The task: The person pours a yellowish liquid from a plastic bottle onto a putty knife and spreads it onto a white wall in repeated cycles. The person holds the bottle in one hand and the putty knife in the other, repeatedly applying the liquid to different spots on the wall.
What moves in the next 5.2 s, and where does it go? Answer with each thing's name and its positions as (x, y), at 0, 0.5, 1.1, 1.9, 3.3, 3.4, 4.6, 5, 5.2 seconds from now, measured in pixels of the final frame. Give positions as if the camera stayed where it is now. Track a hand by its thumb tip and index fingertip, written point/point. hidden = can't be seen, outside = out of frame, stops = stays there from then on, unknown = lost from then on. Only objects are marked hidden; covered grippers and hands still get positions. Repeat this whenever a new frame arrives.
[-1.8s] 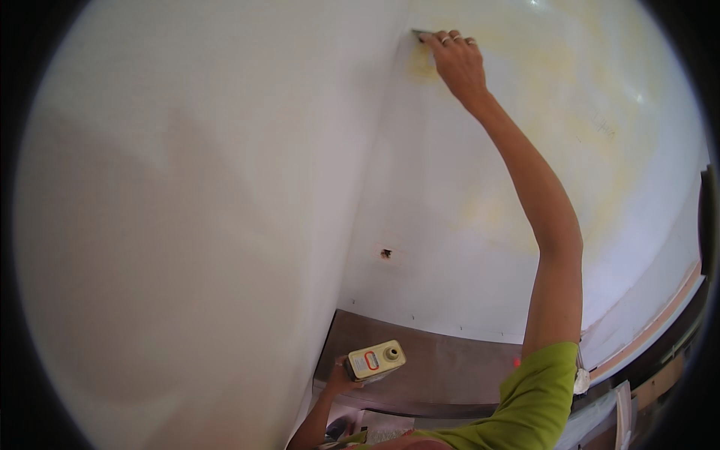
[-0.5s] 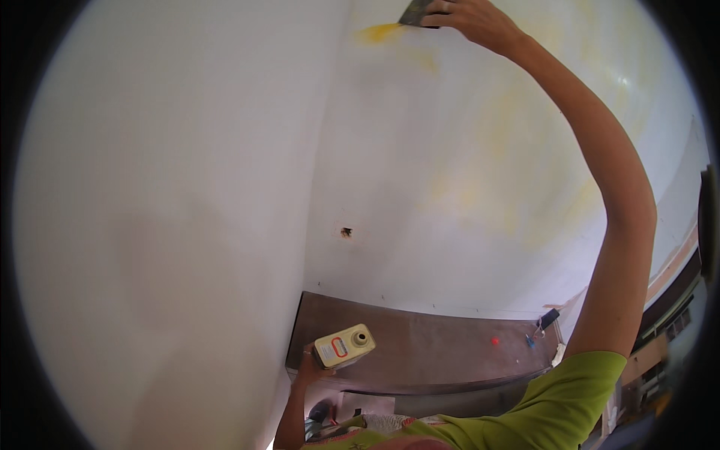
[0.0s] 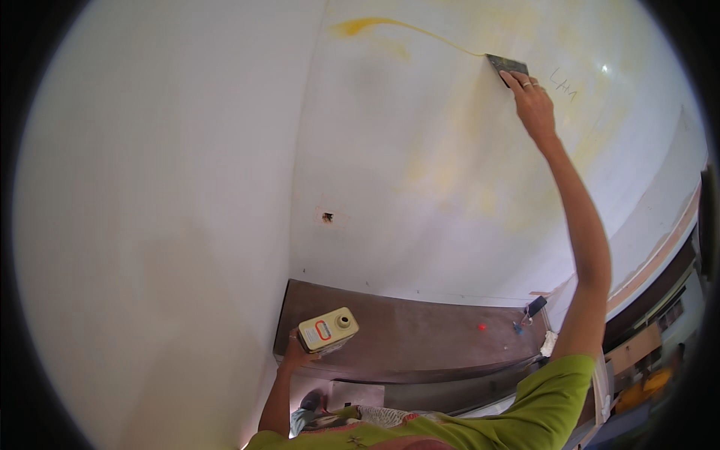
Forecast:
dark flat putty knife: (507, 70) (397, 19) (344, 45) (490, 92) (378, 80) (385, 80) (336, 93) (332, 103) (352, 106)
right hand: (519, 88)/(506, 71) (380, 26)/(392, 19) (338, 67)/(328, 57) (502, 113)/(484, 96) (391, 108)/(376, 98) (401, 109)/(384, 99) (317, 109)/(335, 90) (329, 134)/(324, 122) (362, 138)/(353, 124)

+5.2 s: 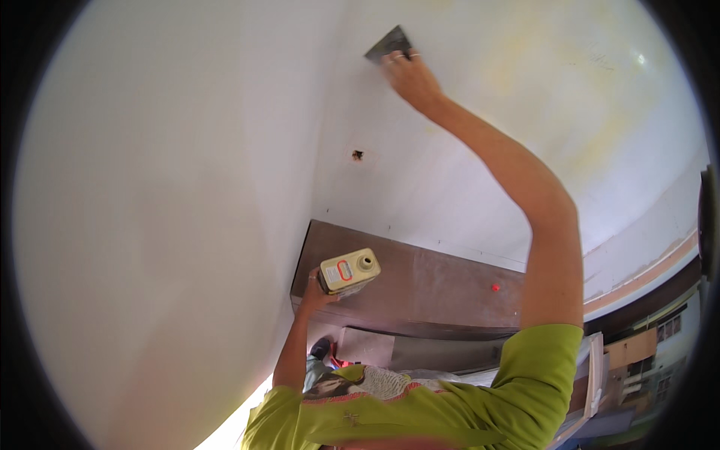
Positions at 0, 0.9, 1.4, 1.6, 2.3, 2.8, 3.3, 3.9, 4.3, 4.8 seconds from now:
dark flat putty knife: (389, 45) (463, 95) (360, 62) (355, 69) outside (377, 22) (357, 105) outside (387, 67) (374, 33)
right hand: (398, 77)/(389, 63) (446, 102)/(464, 90) (337, 75)/(359, 57) (334, 85)/(341, 67) (415, 10)/outside (371, 44)/(358, 30) (358, 129)/(345, 117) (434, 10)/outside (383, 90)/(373, 78) (383, 51)/(369, 40)

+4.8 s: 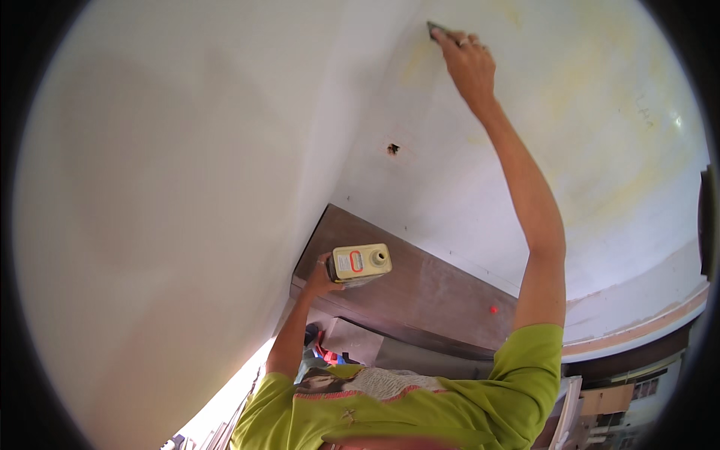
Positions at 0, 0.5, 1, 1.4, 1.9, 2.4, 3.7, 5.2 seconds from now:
rectangular adhesive can: (360, 263) (359, 264) (358, 264) (356, 264) (355, 265) (355, 264) (354, 263) (334, 259)
dark flat putty knife: (439, 32) (404, 90) (448, 130) (458, 59) (430, 124) (486, 125) (412, 90) (401, 348)
right hand: (444, 52)/(432, 38) (400, 112)/(391, 100) (455, 150)/(439, 139) (470, 65)/(459, 50) (436, 151)/(425, 140) (495, 150)/(483, 137) (421, 112)/(413, 109) (408, 359)/(406, 357)

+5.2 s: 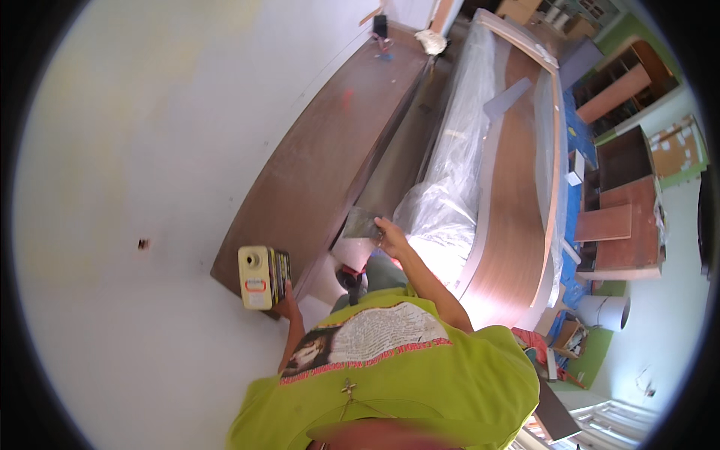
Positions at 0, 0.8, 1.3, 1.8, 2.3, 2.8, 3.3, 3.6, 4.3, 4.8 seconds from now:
rectangular adhesive can: (262, 277) (266, 274) (266, 246) (281, 227) (291, 220) (296, 221) stops
dark flat putty knife: (362, 223) (333, 220) (325, 199) (330, 188) (331, 192) (338, 198) (341, 202) (340, 205) stops
left hand: (288, 281)/(267, 283) (290, 283)/(265, 284) (280, 273)/(249, 268) (281, 259)/(253, 241) (286, 251)/(261, 228) (291, 247)/(271, 220) (293, 246)/(276, 218) stops
right hand: (376, 218)/(374, 217) (347, 213)/(342, 213) (335, 190)/(329, 191) (335, 174)/(330, 178) (337, 181)/(332, 184) (342, 188)/(337, 190) (346, 190)/(342, 191) (347, 194)/(343, 194) stops

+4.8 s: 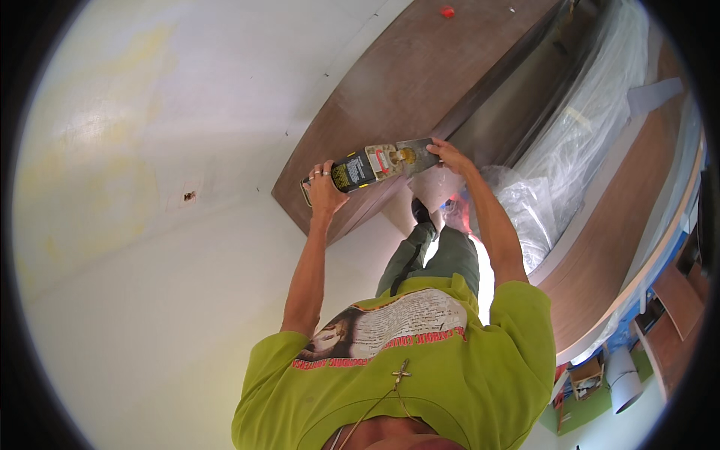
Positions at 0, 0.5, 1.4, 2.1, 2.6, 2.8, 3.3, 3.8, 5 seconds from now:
rectangular adhesive can: (356, 171) (335, 170) (319, 187) (325, 212) (328, 213) (328, 216) (336, 215) (325, 216) (323, 223)
dark flat putty knife: (417, 155) (383, 143) (346, 153) (376, 38) outside (394, 1) outside hidden (398, 6)
left hand: (344, 196)/(331, 163) (330, 203)/(303, 178) (329, 216)/(301, 199) (341, 228)/(329, 217) (342, 228)/(328, 215) (342, 230)/(331, 218) (348, 229)/(333, 217) (340, 230)/(327, 217) (339, 236)/(326, 221)
right hand: (425, 146)/(426, 142) (389, 131)/(389, 126) (348, 139)/(353, 134) (385, 36)/(384, 35) outside outside/(398, 4) outside unknown

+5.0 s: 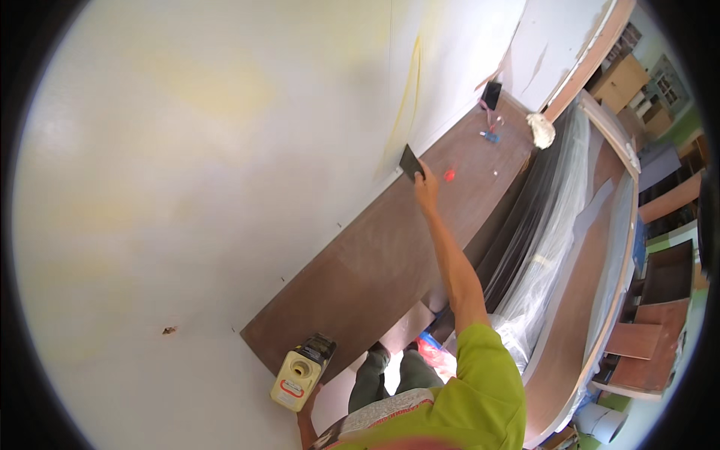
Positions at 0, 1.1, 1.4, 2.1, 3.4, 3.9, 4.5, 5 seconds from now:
dark flat putty knife: (412, 163) (415, 66) (407, 129) (401, 170) (412, 155) (417, 134) (416, 148) (419, 149)
right hand: (419, 172)/(417, 160) (428, 93)/(413, 72) (414, 152)/(404, 134) (410, 161)/(405, 162) (420, 149)/(417, 152) (433, 131)/(427, 134) (429, 138)/(425, 141) (430, 139)/(423, 144)

